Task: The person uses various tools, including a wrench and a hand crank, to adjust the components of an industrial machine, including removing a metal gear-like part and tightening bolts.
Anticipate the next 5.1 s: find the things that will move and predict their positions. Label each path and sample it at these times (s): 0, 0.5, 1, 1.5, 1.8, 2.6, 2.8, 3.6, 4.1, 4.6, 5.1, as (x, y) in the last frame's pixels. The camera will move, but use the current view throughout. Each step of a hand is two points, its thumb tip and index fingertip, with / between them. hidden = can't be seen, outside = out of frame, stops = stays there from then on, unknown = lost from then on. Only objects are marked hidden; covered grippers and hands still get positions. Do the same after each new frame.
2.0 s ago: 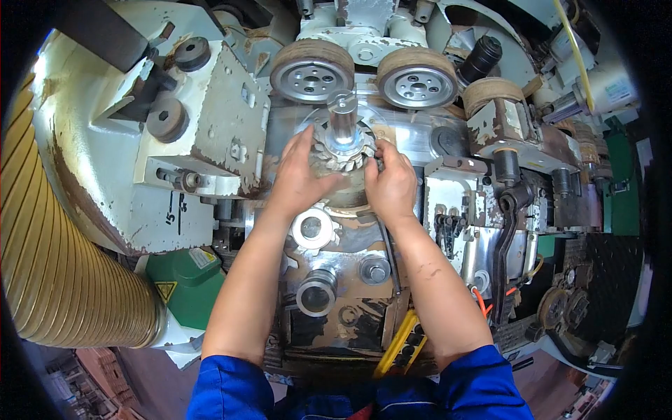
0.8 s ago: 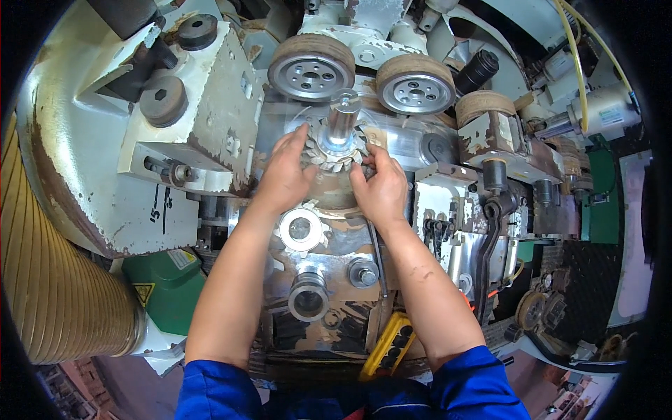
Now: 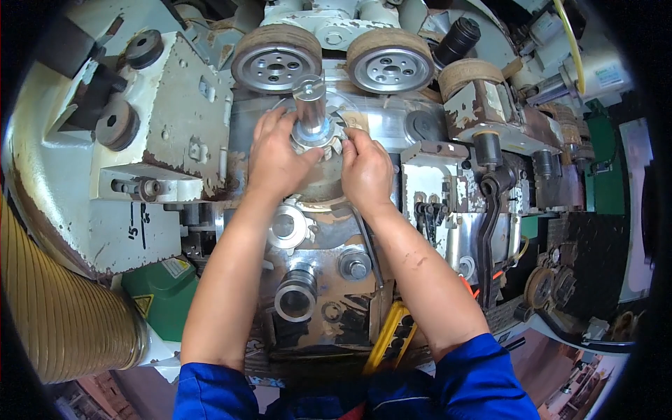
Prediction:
thin four-toothed cutter ring: hidden hidden hidden hidden hidden (234, 267) (234, 267) (239, 262) (243, 259) (242, 259) (257, 205)
left hand: (314, 153)/(293, 112) (313, 151)/(295, 109) (312, 154)/(289, 112) (316, 149)/(304, 117) (311, 146)/(294, 112) (308, 140)/(290, 125) (291, 132)/(276, 102) (284, 250)/(267, 197) (256, 282)/(227, 238) (254, 277)/(226, 242) (274, 238)/(246, 175)
right hand: (347, 143)/(348, 133) (345, 143)/(345, 135) (340, 140)/(344, 122) (326, 142)/(335, 120) (403, 110)/(417, 104) (401, 118)/(403, 122) (399, 106)/(407, 109) (407, 109)/(414, 109) (413, 108)/(420, 108) (412, 107)/(420, 109) (410, 111)/(416, 118)

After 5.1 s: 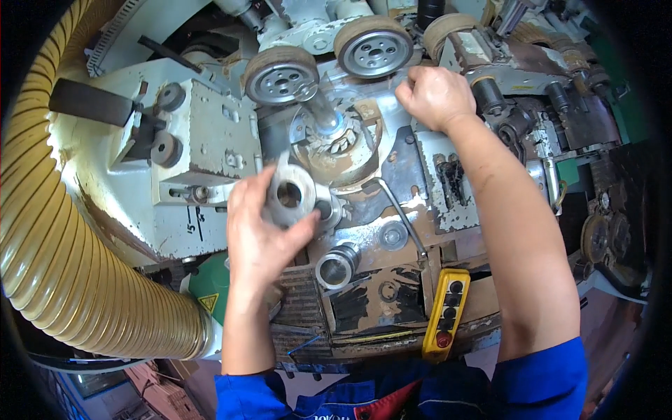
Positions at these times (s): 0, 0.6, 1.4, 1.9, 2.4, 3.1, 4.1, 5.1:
thin four-toothed cutter ring: (291, 195) (302, 90) (303, 92) (305, 89) (306, 92) (306, 100) (324, 118) (330, 121)
left hand: (308, 219)/(274, 171) (317, 112)/(289, 76) (318, 111)/(290, 74) (322, 112)/(290, 76) (323, 115)/(292, 79) (314, 123)/(294, 81) (337, 133)/(311, 118) (339, 138)/(316, 119)

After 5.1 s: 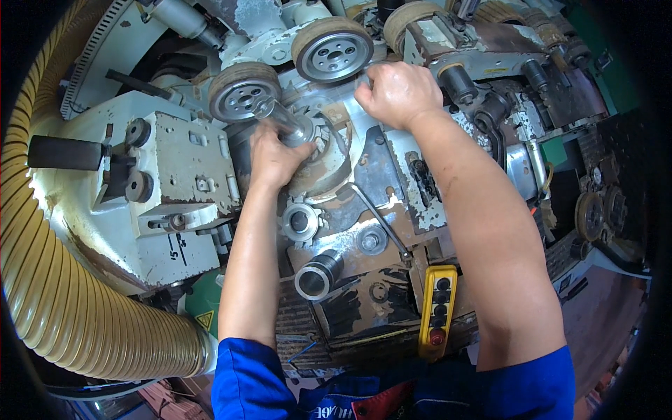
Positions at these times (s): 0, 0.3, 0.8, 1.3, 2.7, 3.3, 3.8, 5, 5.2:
small gear-like cutter ring: (299, 222) (299, 222) (299, 222) (299, 220) (264, 107) (268, 107) (272, 113) (290, 131) (290, 130)
left hand: (311, 146)/(286, 130) (307, 150)/(284, 132) (306, 237)/(277, 193) (307, 238)/(282, 202) (270, 132)/(249, 86) (272, 132)/(258, 86) (281, 135)/(258, 97) (301, 153)/(278, 131) (296, 152)/(282, 130)

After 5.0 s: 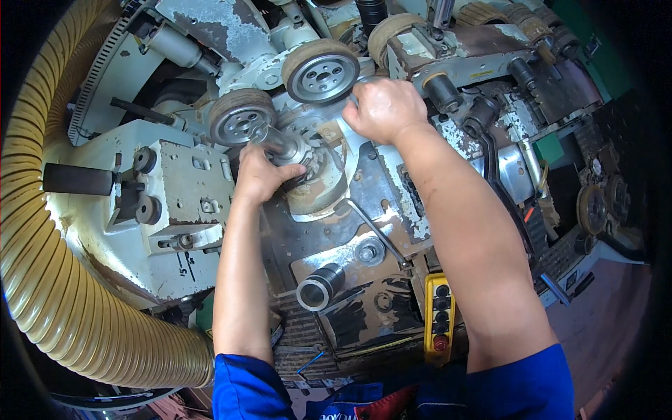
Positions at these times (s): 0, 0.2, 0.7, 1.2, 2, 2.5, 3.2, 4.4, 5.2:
left hand: (300, 171)/(278, 151) (296, 170)/(281, 150) (277, 164)/(272, 140) (311, 163)/(278, 145) (308, 162)/(278, 151) (313, 161)/(277, 152) (283, 160)/(265, 152) (304, 176)/(271, 163) (305, 187)/(269, 167)
right hand: (349, 105)/(365, 106) (350, 104)/(366, 106) (352, 103)/(365, 107) (350, 103)/(364, 106) (355, 102)/(366, 108) (355, 102)/(367, 107) (352, 104)/(366, 107) (368, 93)/(386, 93) (365, 95)/(382, 92)

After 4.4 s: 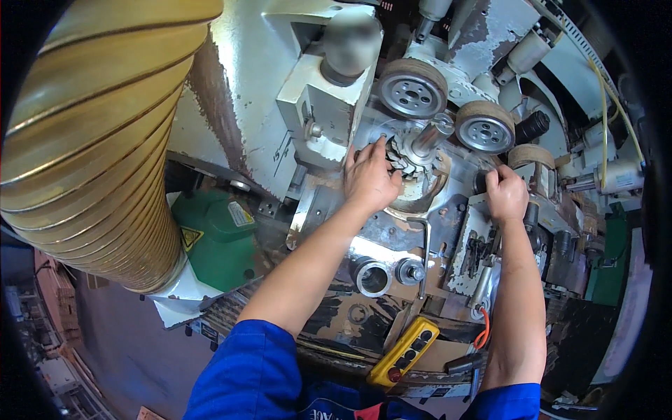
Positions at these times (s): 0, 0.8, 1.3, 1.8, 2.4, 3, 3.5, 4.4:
grooved steel spacer sleeve: (373, 278) (373, 278) (362, 278) (373, 220) (437, 105) (436, 96) (343, 214) (370, 221)
smooth dark spacer sleeve: (363, 266) (363, 266) (363, 266) (363, 266) (363, 266) (363, 266) (363, 266) (447, 118)
left hand: (396, 172)/(379, 137) (391, 180)/(377, 138) (364, 300)/(391, 265) (388, 248)/(397, 188) (437, 134)/(457, 91) (446, 131)/(451, 88) (346, 237)/(358, 199) (446, 140)/(439, 95)
right hand: (491, 169)/(495, 178) (489, 169)/(493, 175) (488, 168)/(488, 174) (483, 167)/(482, 175) (483, 168)/(482, 174) (480, 165)/(480, 170) (488, 163)/(489, 172) (486, 168)/(486, 174)

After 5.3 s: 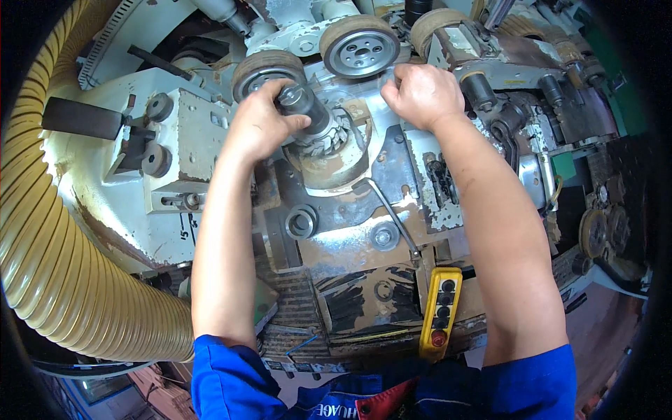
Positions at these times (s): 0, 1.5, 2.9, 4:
grooved steel spacer sleeve: (301, 222) (271, 108) (263, 87) (334, 264)
left hand: (300, 126)/(288, 85) (281, 126)/(262, 87) (270, 111)/(271, 64) (366, 310)/(341, 286)
right hand: (391, 82)/(403, 85) (392, 84)/(404, 87) (394, 81)/(407, 84) (392, 66)/(402, 58)

